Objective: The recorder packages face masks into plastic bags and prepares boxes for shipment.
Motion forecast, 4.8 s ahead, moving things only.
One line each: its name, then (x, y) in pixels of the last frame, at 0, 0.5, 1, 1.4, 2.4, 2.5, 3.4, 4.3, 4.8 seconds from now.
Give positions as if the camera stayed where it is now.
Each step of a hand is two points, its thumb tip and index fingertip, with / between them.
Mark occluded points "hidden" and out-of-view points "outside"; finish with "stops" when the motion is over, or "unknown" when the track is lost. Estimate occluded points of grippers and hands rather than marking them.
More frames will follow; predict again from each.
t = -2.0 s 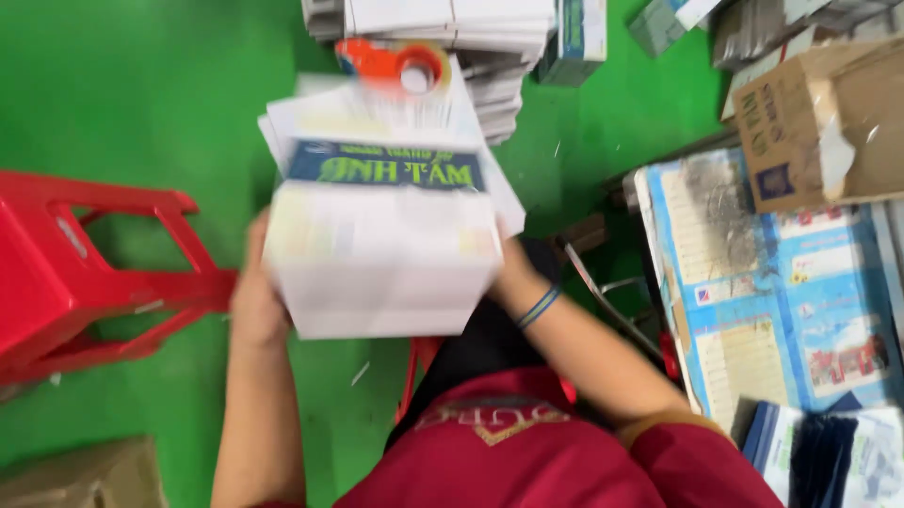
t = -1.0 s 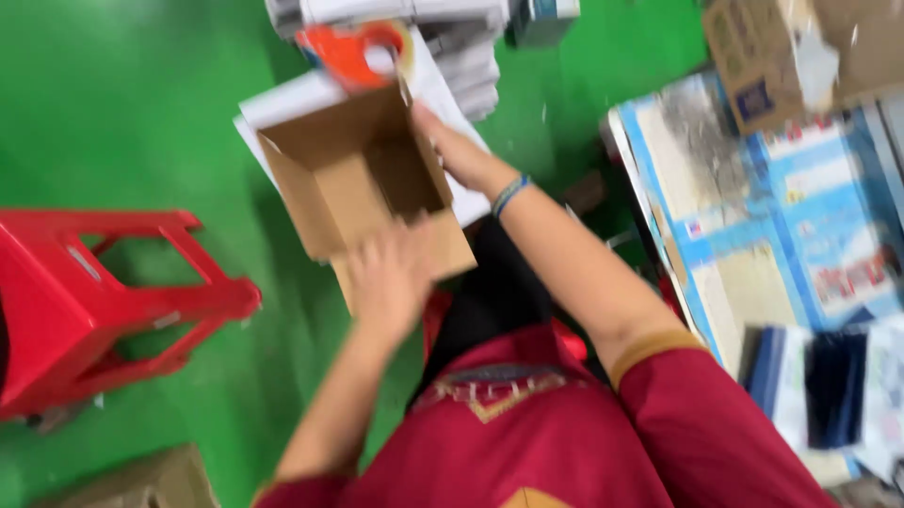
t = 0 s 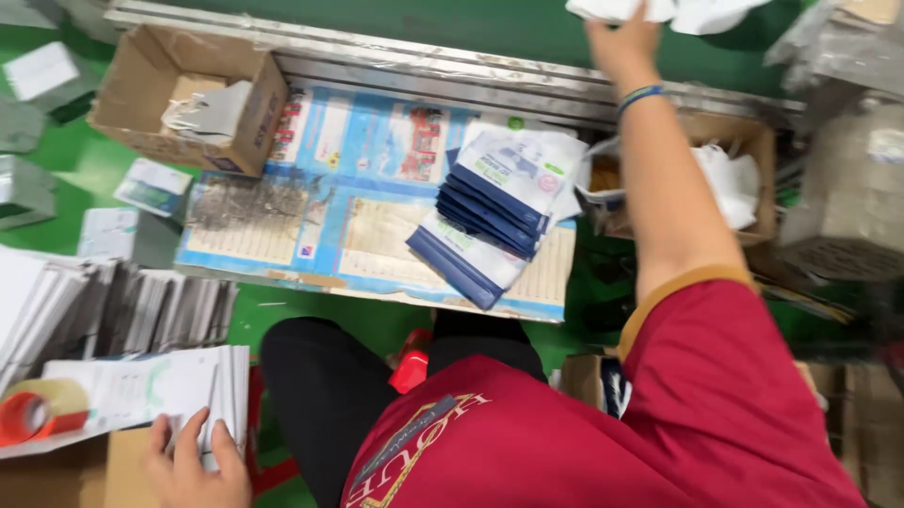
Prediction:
stack of white face masks: (619, 8) (458, 7) outside (454, 31) (310, 270) (312, 274) (397, 303) (461, 250) (367, 273)
white and navy mask pouch: hidden hidden hidden hidden hidden hidden (509, 190) (481, 172) (452, 208)
left hand: (217, 429)/(203, 422) (303, 277)/(288, 255) (486, 38)/(442, 29) (452, 93)/(429, 39) (357, 272)/(337, 225) (351, 270)/(338, 239) (389, 283)/(396, 241) (458, 228)/(471, 215) (404, 224)/(404, 216)
right hand: (593, 23)/outside (465, 60)/(484, 45) (488, 47)/(512, 29) (500, 67)/(507, 41) (369, 268)/(366, 239) (365, 270)/(359, 240) (500, 229)/(507, 224) (529, 170)/(510, 165) (412, 240)/(409, 201)

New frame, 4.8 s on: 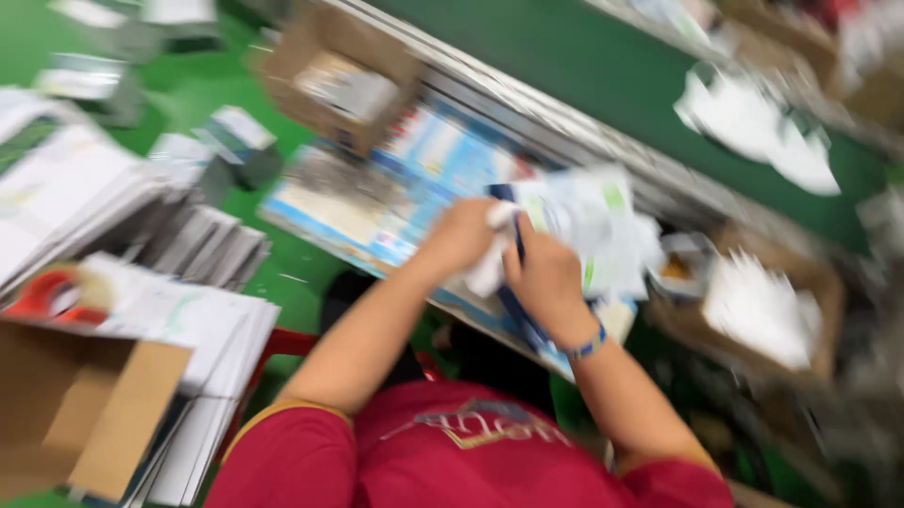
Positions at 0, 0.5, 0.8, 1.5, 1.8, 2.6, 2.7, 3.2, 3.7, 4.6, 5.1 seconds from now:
stack of white face masks: (734, 116) (734, 116) (734, 116) (734, 116) (734, 116) (636, 78) (609, 80) (622, 74) (552, 170) (469, 239) (490, 280)
white and navy mask pouch: (572, 226) (488, 293) (502, 395) (501, 381) (459, 303) (427, 157) (427, 158) (411, 164) stops
left hand: (501, 230)/(500, 224) (479, 290)/(492, 278) (496, 402)/(506, 398) (488, 355)/(482, 345) (455, 236)/(464, 238) (451, 198)/(456, 173) (453, 196)/(454, 167) (618, 78)/(585, 71) (532, 185)/(535, 82) (448, 252)/(446, 227) (456, 294)/(473, 263)
right hand: (510, 246)/(521, 209) (468, 316)/(467, 311) (500, 414)/(487, 377) (525, 343)/(527, 345) (549, 306)/(542, 298) (626, 111)/(649, 110) (622, 103)/(635, 105) (631, 102)/(640, 100) (562, 210)/(554, 188) (494, 257)/(480, 249) (515, 265)/(490, 252)

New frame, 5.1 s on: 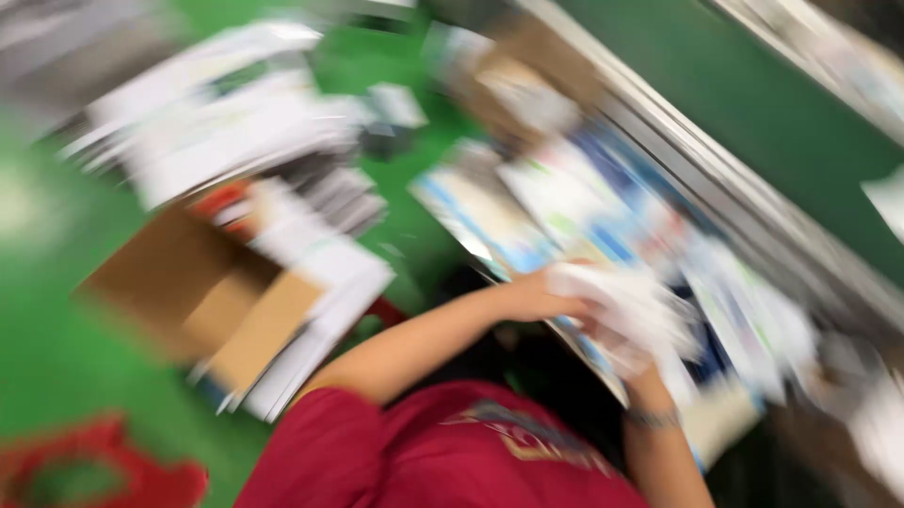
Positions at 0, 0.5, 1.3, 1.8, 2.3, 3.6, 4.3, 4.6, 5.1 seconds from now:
stack of white face masks: (621, 310) (670, 375) (691, 356) (653, 292) (702, 285) hidden hidden hidden hidden
white and navy mask pouch: hidden (732, 311) (765, 304) (710, 314) (681, 293) (622, 388) (603, 355) (561, 207) (558, 190)
left hand: (589, 311)/(611, 288) (605, 346)/(629, 324) (640, 343)/(657, 311) (631, 313)/(630, 307) (596, 299)/(639, 314) (617, 363)/(631, 336) (595, 323)/(578, 307) (581, 176)/(586, 174) (616, 187)/(623, 150)
right hand: (652, 305)/(626, 284) (698, 343)/(702, 338) (748, 315)/(740, 300) (632, 318)/(670, 290) (608, 346)/(617, 293) (644, 378)/(640, 374) (662, 361)/(656, 353) (666, 283)/(689, 252) (826, 202)/(866, 201)

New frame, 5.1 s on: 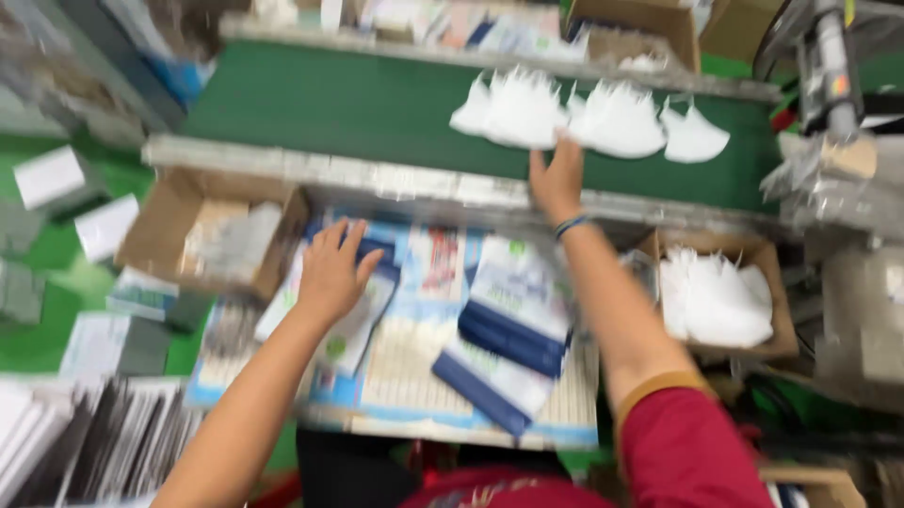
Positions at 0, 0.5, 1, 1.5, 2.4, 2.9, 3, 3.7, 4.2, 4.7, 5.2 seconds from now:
stack of white face masks: (511, 110) (551, 95) (451, 208) (331, 467) (365, 433) (417, 443) (486, 455) (513, 416) (458, 359) (422, 409) (440, 386)
white and navy mask pouch: hidden hidden hidden hidden hidden (522, 300) (526, 294) (536, 279) (554, 288) (522, 331) (510, 338)
left hand: (378, 256)/(361, 221) (538, 123)/(507, 107) (432, 249)/(386, 167) (361, 409)/(349, 371) (384, 394)/(381, 369) (399, 432)/(385, 407) (457, 436)/(458, 393) (514, 386)/(515, 360) (476, 322)/(475, 311) (450, 347)/(452, 337) (462, 353)/(477, 338)
right hand: (533, 148)/(555, 130) (525, 156)/(562, 140) (538, 191)/(494, 195) (394, 394)/(385, 367) (395, 384)/(401, 354) (538, 344)/(537, 333) (535, 342)/(539, 334) (528, 298)/(516, 286) (499, 327)/(493, 297) (457, 363)/(454, 321) (475, 367)/(467, 331)

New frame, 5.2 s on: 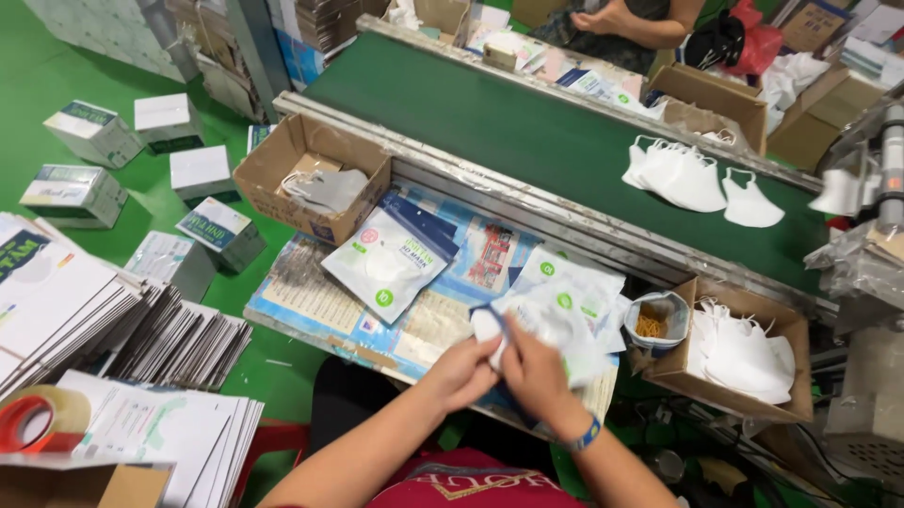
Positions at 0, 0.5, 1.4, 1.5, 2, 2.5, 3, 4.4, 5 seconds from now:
stack of white face masks: (675, 174) (675, 174) (675, 174) (675, 174) (675, 174) (675, 174) (675, 174) (522, 154) (515, 133)
white and navy mask pouch: (544, 332) (500, 452) (513, 396) (512, 401) (525, 414) (498, 396) (392, 257) (418, 232) (418, 232)
left hand: (495, 336)/(511, 327) (490, 471)/(498, 464) (503, 389)/(506, 378) (500, 392)/(504, 381) (487, 406)/(478, 393) (445, 398)/(446, 381) (361, 261)/(337, 227) (516, 169)/(484, 162) (507, 147)/(489, 103)
right hand: (507, 346)/(507, 314) (510, 466)/(503, 436) (530, 388)/(522, 379) (528, 391)/(521, 382) (582, 398)/(576, 395) (551, 373)/(555, 368) (416, 317)/(448, 279) (566, 176)/(570, 173) (589, 169)/(587, 160)

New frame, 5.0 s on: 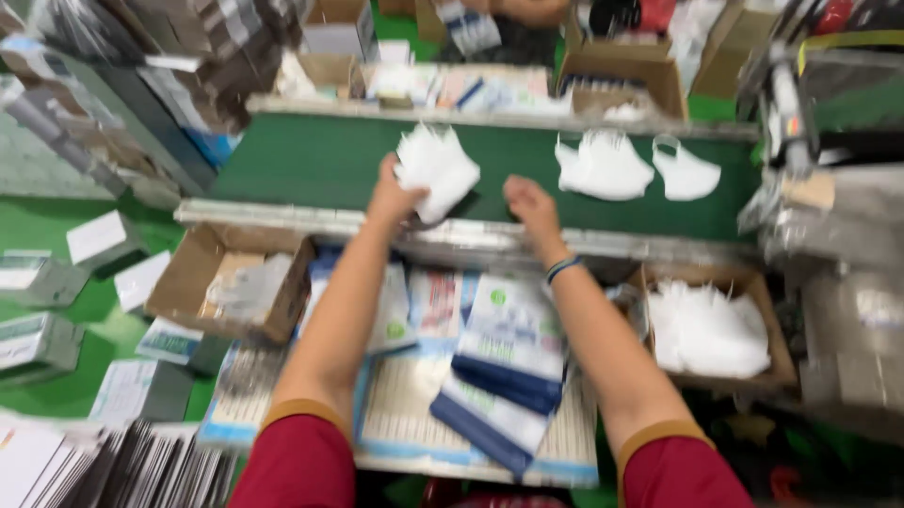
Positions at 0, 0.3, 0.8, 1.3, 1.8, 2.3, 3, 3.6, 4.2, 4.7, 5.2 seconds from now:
stack of white face masks: (436, 171) (444, 265) (389, 428) (396, 422) (421, 457) (534, 468) (492, 397) (466, 409) hidden hidden hidden
white and navy mask pouch: hidden hidden (499, 351) (499, 351) (499, 351) (501, 347) (506, 356) (482, 390) outside outside (417, 439)
left hand: (427, 192)/(396, 154) (414, 320)/(373, 249) (362, 449)/(342, 403) (368, 435)/(357, 403) (384, 502)/(387, 468) (496, 475)/(506, 419) (461, 417)/(472, 394) (449, 428)/(448, 415) outside (459, 502)/(447, 449) (369, 386)/(372, 377)
right hand: (512, 193)/(509, 182) (481, 271)/(453, 268) (378, 433)/(369, 414) (375, 453)/(374, 414) (417, 498)/(403, 477) (521, 394)/(525, 390) (513, 375)/(497, 366) (469, 438)/(457, 399) outside/(446, 476) (494, 483)/(493, 477) (475, 384)/(476, 380)

